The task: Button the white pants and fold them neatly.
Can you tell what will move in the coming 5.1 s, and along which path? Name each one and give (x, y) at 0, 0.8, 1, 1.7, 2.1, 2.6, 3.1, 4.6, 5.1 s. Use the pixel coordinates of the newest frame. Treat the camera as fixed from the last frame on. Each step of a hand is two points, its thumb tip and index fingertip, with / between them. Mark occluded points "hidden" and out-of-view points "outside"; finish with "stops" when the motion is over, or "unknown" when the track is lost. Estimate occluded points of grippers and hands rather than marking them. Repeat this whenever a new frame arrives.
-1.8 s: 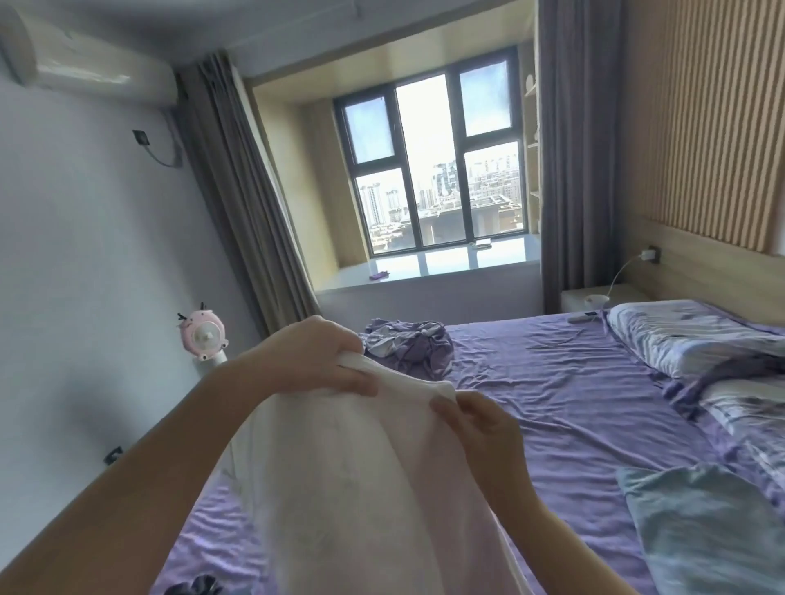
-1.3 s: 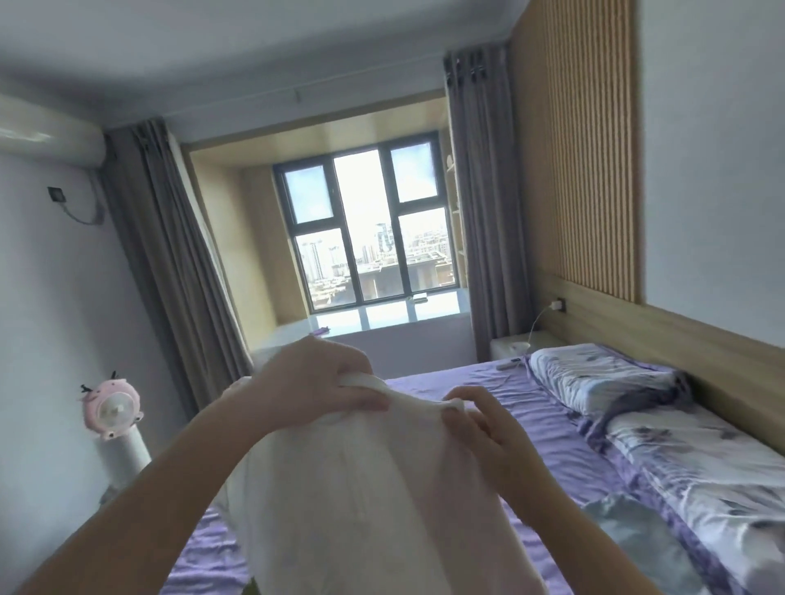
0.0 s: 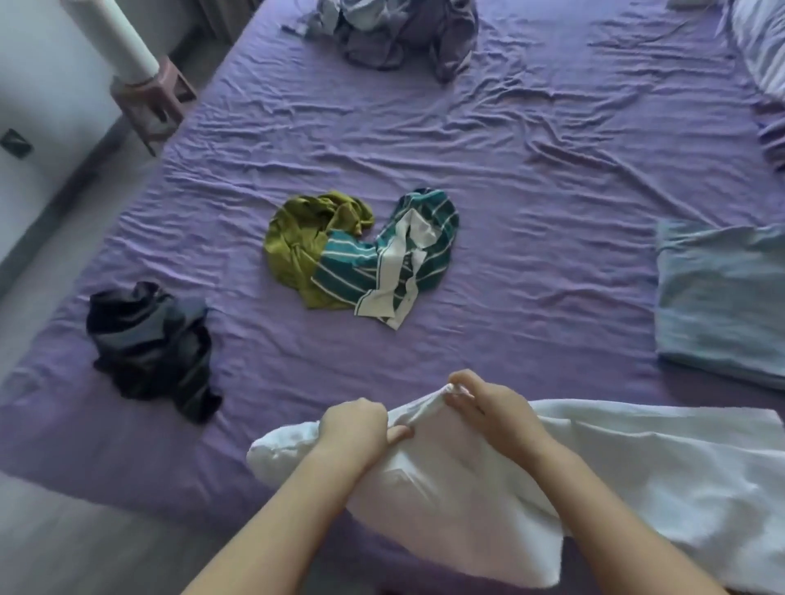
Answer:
white pants: (515, 491) (464, 449) (456, 449) (457, 448) (490, 446) (450, 443) (421, 425) (428, 412) (412, 398)
left hand: (411, 427)/(371, 424) (349, 363)/(326, 348) (342, 370)/(319, 345) (370, 393)/(373, 354) (372, 395)/(376, 354) (472, 407)/(462, 382) (572, 384)/(569, 378) (619, 411)/(621, 375) (569, 455)/(548, 414)
right hand: (446, 390)/(449, 384) (430, 327)/(433, 323) (424, 325)/(428, 320) (423, 319)/(420, 302) (392, 392)/(397, 359) (521, 400)/(512, 394) (680, 422)/(682, 418) (726, 442)/(730, 409) (726, 486)/(723, 483)

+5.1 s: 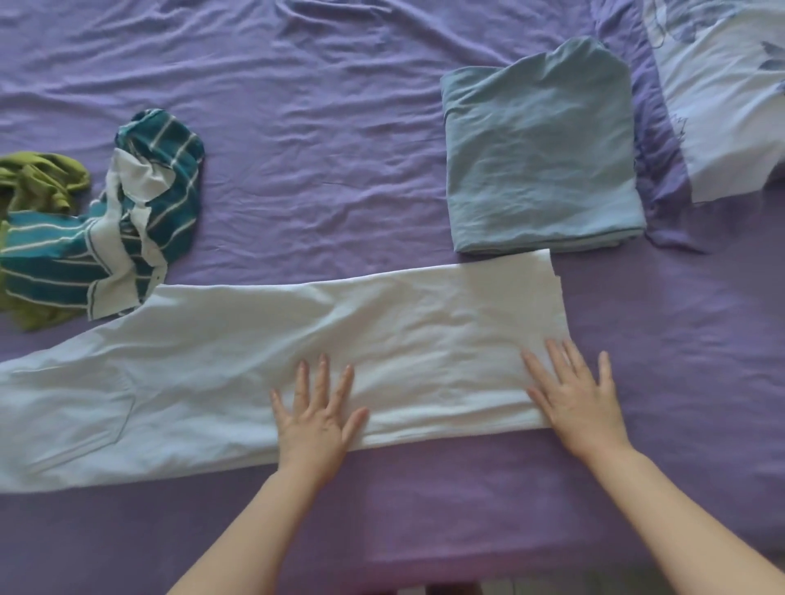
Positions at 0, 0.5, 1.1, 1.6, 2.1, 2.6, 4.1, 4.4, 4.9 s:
white pants: (258, 374) (267, 353) (277, 360) (341, 347) (341, 347) (330, 353) (438, 353) stops
left hand: (364, 408)/(346, 364) (336, 444)/(339, 444) (369, 445)/(372, 419) (250, 439)/(240, 404) (61, 449)/(59, 410) (8, 426)/outside (287, 411)/(282, 376) (286, 404)/(277, 358) (242, 393)/(220, 353)
right hand: (525, 383)/(536, 372) (577, 434)/(554, 426) (538, 443)/(534, 436) (294, 481)/(324, 459) (85, 460)/(101, 426) (41, 453)/(35, 404) (334, 390)/(342, 354) (330, 387)/(334, 343) (293, 373)/(319, 327)

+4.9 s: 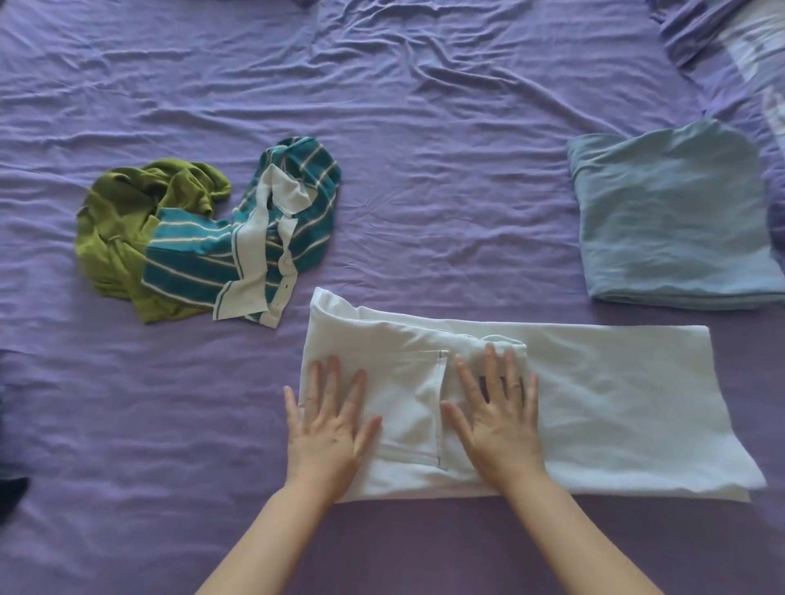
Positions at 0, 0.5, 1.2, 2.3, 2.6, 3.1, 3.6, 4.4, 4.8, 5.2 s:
white pants: (515, 405) (519, 411) (517, 408) (547, 405) (503, 410) (499, 407) (517, 410) (570, 394) (616, 414) (596, 405)
left hand: (378, 413)/(355, 368) (366, 360)/(348, 317) (355, 428)/(326, 384) (406, 340)/(438, 320) (419, 322)/(429, 318) (285, 359)/(337, 355) (303, 329)/(341, 323) (637, 276)/(656, 248) (778, 333)/outside (673, 397)/(673, 364)
right hand: (448, 397)/(465, 353) (427, 383)/(449, 342) (395, 403)/(412, 355) (506, 454)/(487, 394) (446, 447)/(432, 406) (242, 509)/(313, 455) (339, 459)/(343, 423) (659, 474)/(692, 459) (776, 476)/outside (738, 445)/(755, 429)

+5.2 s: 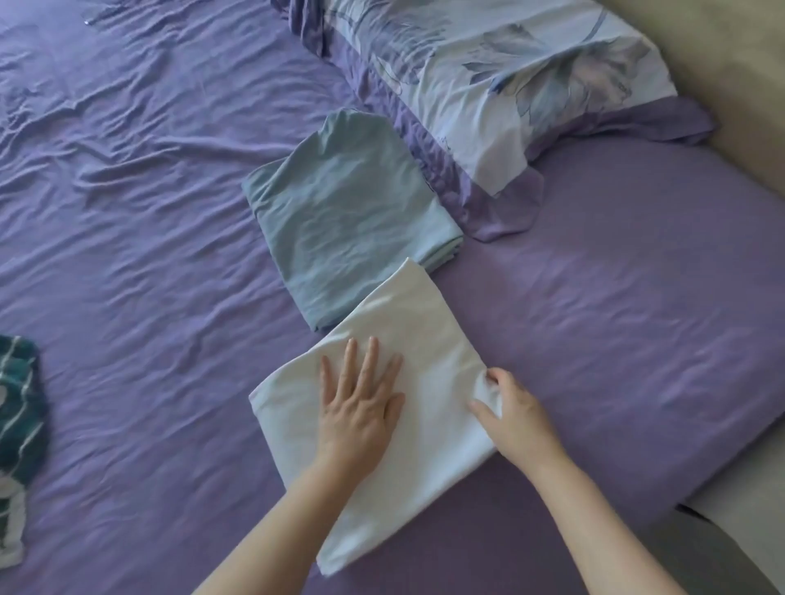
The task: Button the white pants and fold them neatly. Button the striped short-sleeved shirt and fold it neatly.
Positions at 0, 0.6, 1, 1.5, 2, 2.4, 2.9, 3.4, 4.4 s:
white pants: (386, 411) (380, 409) (362, 415) (346, 265) (358, 225) (343, 209) stops
teal striped polo shirt: (18, 429) (18, 429) (18, 429) (18, 429) (18, 429) (18, 429) (18, 429) (18, 429) outside
left hand: (398, 394)/(396, 357) (330, 428)/(252, 410) (252, 428)/(241, 427) (229, 267)/(216, 269) (277, 229)/(251, 219) (350, 222)/(312, 187) (350, 228)/(314, 194) (277, 303)/(246, 291) outside
right hand: (469, 399)/(486, 370) (450, 405)/(472, 372) (425, 405)/(432, 374) (412, 243)/(426, 204) (410, 193)/(418, 157) (380, 206)/(382, 175) (377, 214)/(374, 175) (304, 296)/(312, 261) outside

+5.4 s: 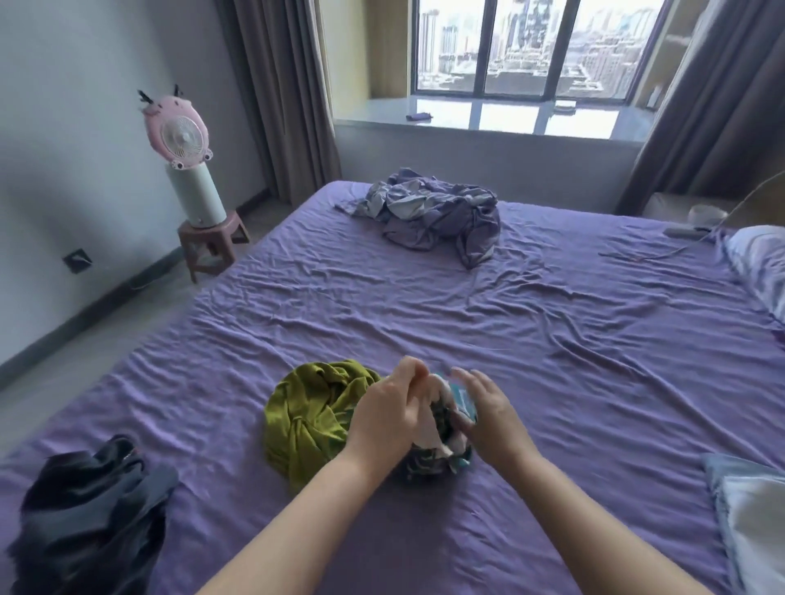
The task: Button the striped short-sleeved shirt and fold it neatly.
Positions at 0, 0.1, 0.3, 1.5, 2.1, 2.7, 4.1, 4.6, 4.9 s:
teal striped polo shirt: (435, 432) (442, 424) (463, 423) (621, 521) (529, 579) outside outside outside outside
left hand: (425, 378)/(425, 375) (453, 357)/(452, 355) (529, 272)/(523, 270) unknown
right hand: (450, 408)/(451, 369) (476, 395)/(468, 378) (565, 395)/(558, 378) unknown

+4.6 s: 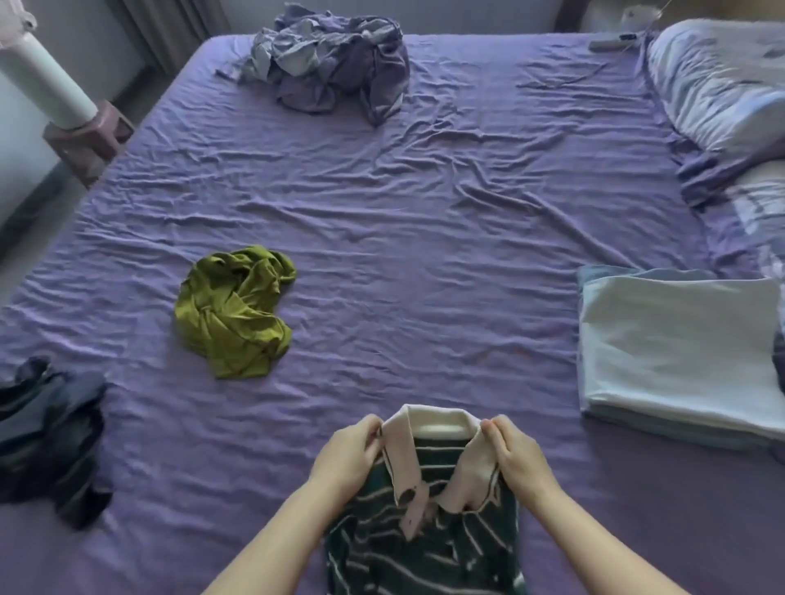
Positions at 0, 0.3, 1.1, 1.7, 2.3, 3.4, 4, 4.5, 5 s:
teal striped polo shirt: (427, 521) (413, 455) (410, 437) (415, 432) (412, 443) (412, 465) stops
left hand: (384, 431)/(382, 438) (361, 358)/(349, 367) (444, 364)/(448, 343) (366, 358)/(376, 350) (338, 378)/(328, 350) (390, 439)/(401, 429) (408, 429)/(408, 427) (405, 431)/(408, 427) (408, 438)/(410, 433)
right hand: (484, 423)/(493, 447) (456, 365)/(460, 383) (498, 428)/(497, 401) (460, 396)/(454, 374) (392, 382)/(385, 368) (407, 438)/(410, 433) (412, 423)/(414, 430) (404, 433)/(407, 426) (409, 430)/(408, 429)

